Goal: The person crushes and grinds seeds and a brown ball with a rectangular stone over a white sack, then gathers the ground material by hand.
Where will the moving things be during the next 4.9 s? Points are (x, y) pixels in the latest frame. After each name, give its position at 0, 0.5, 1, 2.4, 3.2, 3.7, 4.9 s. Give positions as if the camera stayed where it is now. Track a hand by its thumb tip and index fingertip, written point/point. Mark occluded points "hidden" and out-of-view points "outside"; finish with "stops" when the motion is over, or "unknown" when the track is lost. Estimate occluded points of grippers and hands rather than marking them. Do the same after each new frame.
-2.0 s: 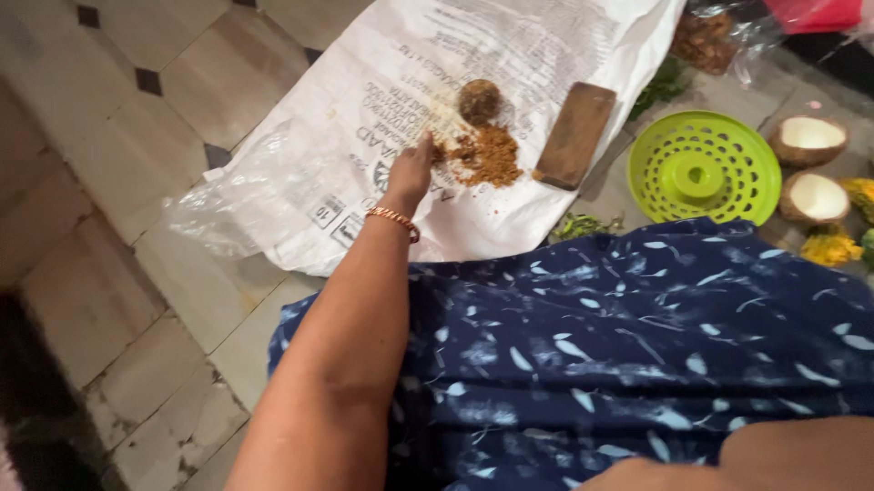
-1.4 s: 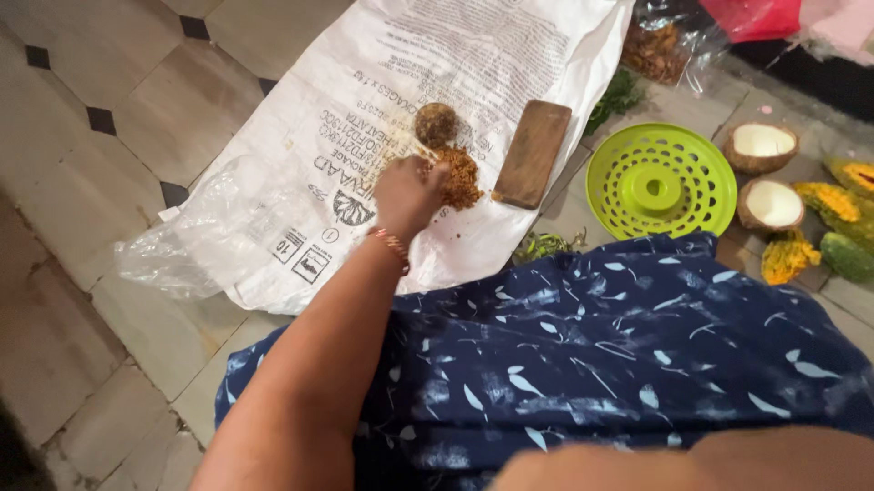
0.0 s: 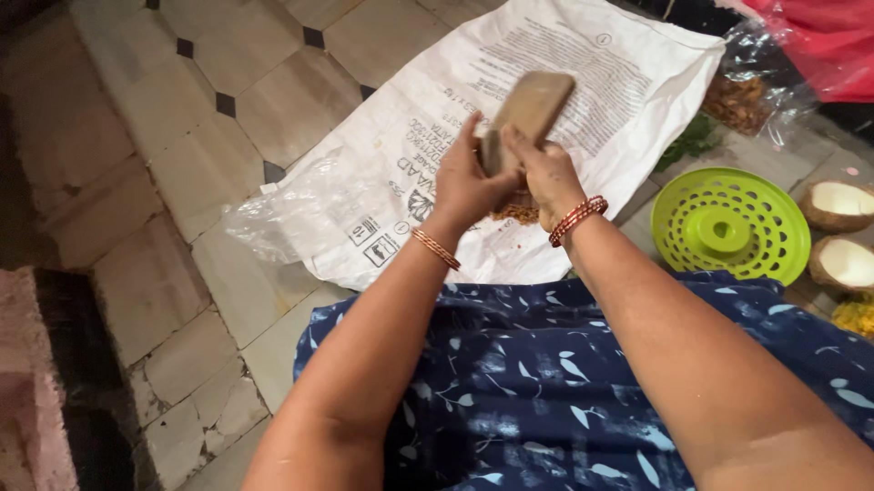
rectangular stone block: (527, 117) (558, 116) (555, 136) (510, 137) (505, 143) (509, 132) (502, 151)
left hand: (521, 173)/(469, 115) (450, 168)/(442, 144) (466, 197)/(468, 153) (456, 193)/(462, 197) (474, 195)/(479, 204) (471, 186)/(478, 198) (464, 179)/(473, 186)
right hand: (516, 129)/(514, 146) (529, 137)/(560, 124) (521, 153)/(552, 144) (483, 163)/(506, 144) (481, 165)/(505, 144) (482, 160)/(504, 141) (480, 171)/(504, 150)

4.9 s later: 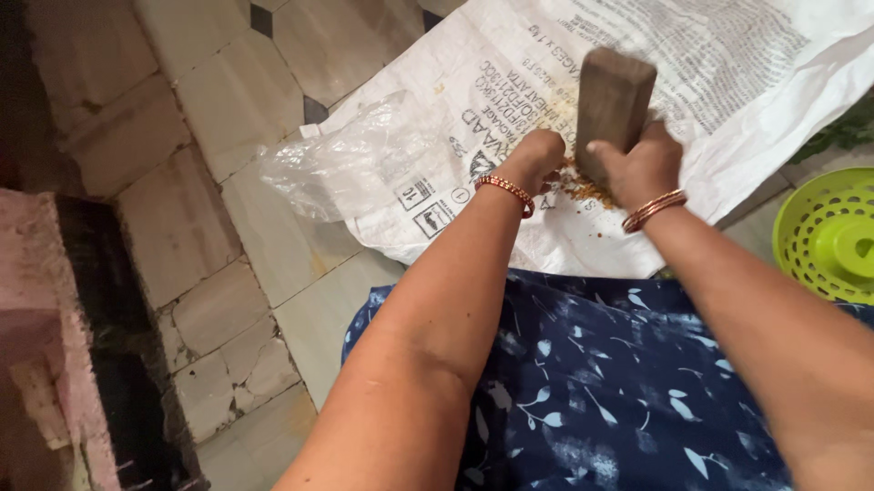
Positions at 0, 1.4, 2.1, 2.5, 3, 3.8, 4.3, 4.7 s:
rectangular stone block: (612, 112) (609, 117) (629, 76) (632, 77) (626, 73) (640, 70) (622, 81) (631, 98)
right hand: (592, 141)/(629, 114) (590, 145)/(628, 117) (599, 119)/(636, 93) (603, 115)/(640, 90) (597, 116)/(632, 91) (609, 104)/(648, 82) (594, 121)/(631, 97) (603, 131)/(644, 107)

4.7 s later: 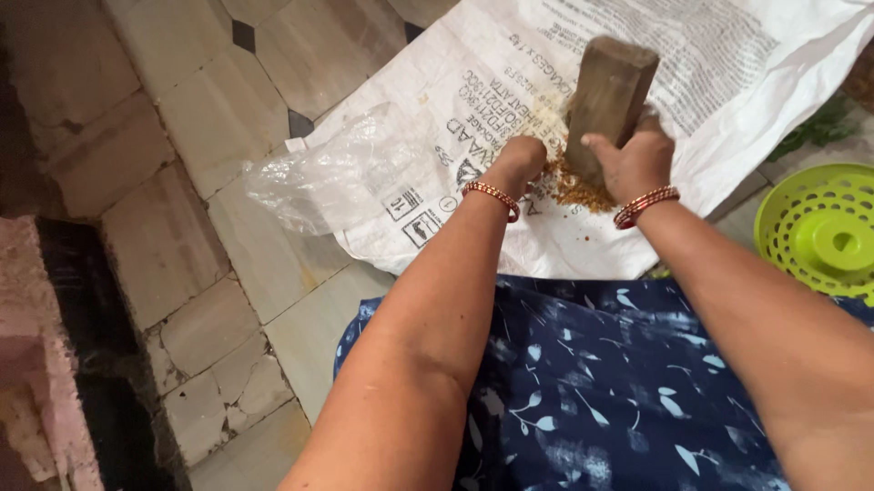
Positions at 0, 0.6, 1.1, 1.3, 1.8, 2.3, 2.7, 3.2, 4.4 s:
rectangular stone block: (608, 105) (617, 88) (618, 80) (585, 118) (603, 89) (601, 95) (606, 82) (612, 82) (592, 121)
left hand: (539, 154)/(546, 165) (539, 156)/(546, 168) (539, 157)/(545, 169) (538, 156)/(543, 168) (536, 156)/(543, 167) (540, 156)/(546, 168) (539, 156)/(547, 167) (540, 153)/(548, 166) (527, 155)/(522, 159)
right hand: (583, 137)/(621, 113) (587, 126)/(622, 101) (588, 122)/(620, 99) (573, 146)/(604, 116) (580, 131)/(615, 108) (579, 134)/(613, 109) (578, 129)/(609, 106) (584, 128)/(617, 106) (573, 153)/(602, 132)

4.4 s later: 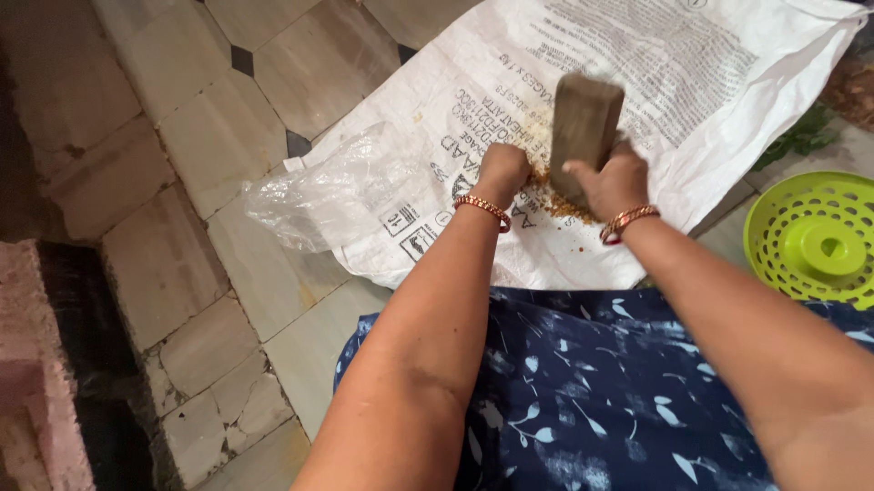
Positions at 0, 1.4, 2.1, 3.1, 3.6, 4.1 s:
rectangular stone block: (583, 134) (570, 146) (596, 117) (591, 113) (603, 100) (602, 100)
left hand: (522, 166)/(517, 171) (528, 173)/(522, 141) (521, 173)/(517, 149) (521, 170)/(514, 154) (538, 181)/(517, 164) (533, 174)/(521, 157)
right hand: (566, 165)/(593, 144) (564, 170)/(591, 144) (573, 152)/(605, 127) (569, 151)/(599, 125) (577, 144)/(610, 121) (571, 140)/(605, 122)

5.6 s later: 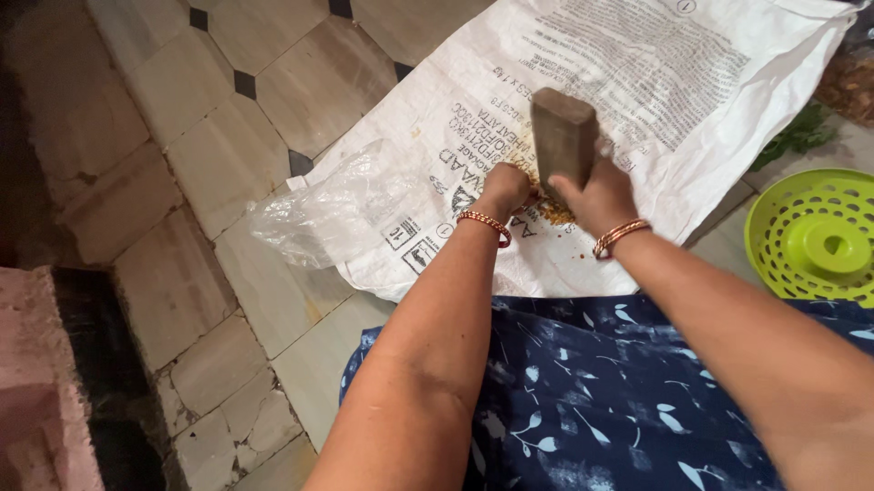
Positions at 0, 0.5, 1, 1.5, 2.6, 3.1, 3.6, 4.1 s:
rectangular stone block: (563, 142) (583, 112) (597, 97) (575, 130) (582, 151) (669, 126) (661, 113) (667, 106)
small brown lump: (531, 195) (532, 194) (535, 195) (533, 196) hidden hidden (502, 190) (502, 190)
pile of crushed brown crumbs: (556, 211) (556, 211) (556, 211) (556, 211) (556, 211) (556, 211) (623, 190) (637, 185)
left hand: (530, 180)/(534, 187) (529, 181)/(532, 187) (531, 187)/(529, 192) (533, 194)/(523, 196) (540, 199)/(536, 164) (535, 199)/(529, 167) (597, 216)/(520, 190) (638, 215)/(559, 191)
right hand: (553, 170)/(578, 154) (557, 158)/(584, 140) (564, 151)/(593, 137) (559, 167)/(590, 145) (564, 185)/(598, 176) (635, 154)/(671, 155) (636, 151)/(675, 140) (643, 145)/(682, 134)

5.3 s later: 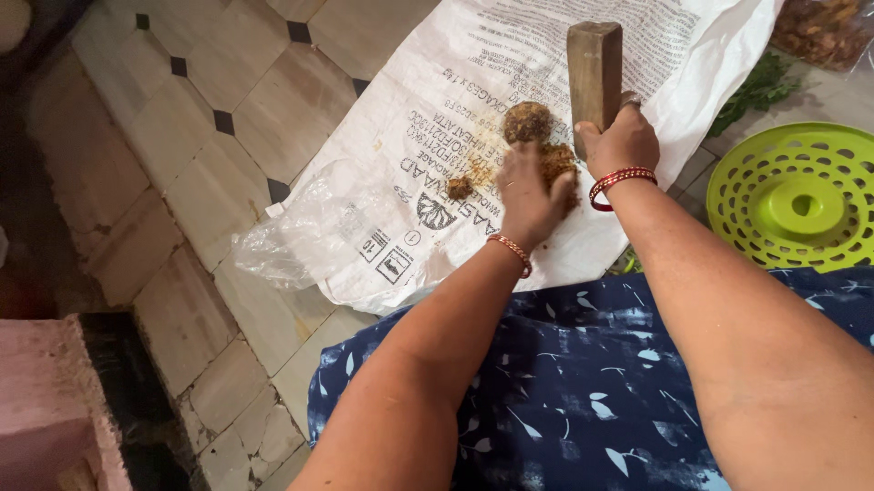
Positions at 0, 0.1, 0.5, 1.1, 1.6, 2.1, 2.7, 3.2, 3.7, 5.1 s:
rectangular stone block: (594, 86) (594, 85) (596, 84) (606, 82) (603, 84) (600, 85) (604, 81) (633, 108) (635, 145) (617, 142)
left hand: (574, 179)/(544, 153) (554, 176)/(504, 151) (596, 190)/(551, 152) (604, 193)/(542, 154) (559, 205)/(547, 256) (556, 181)/(550, 230) (541, 148)/(544, 184) (582, 136)/(559, 118) (582, 125)/(584, 129) (555, 131)/(559, 133)
right hand: (579, 128)/(615, 122) (579, 128)/(614, 121) (580, 127)/(617, 121) (585, 125)/(621, 113) (581, 124)/(618, 114) (578, 123)/(616, 111) (584, 116)/(620, 105) (632, 88)/(627, 106) (651, 124)/(642, 139) (638, 127)/(625, 140)

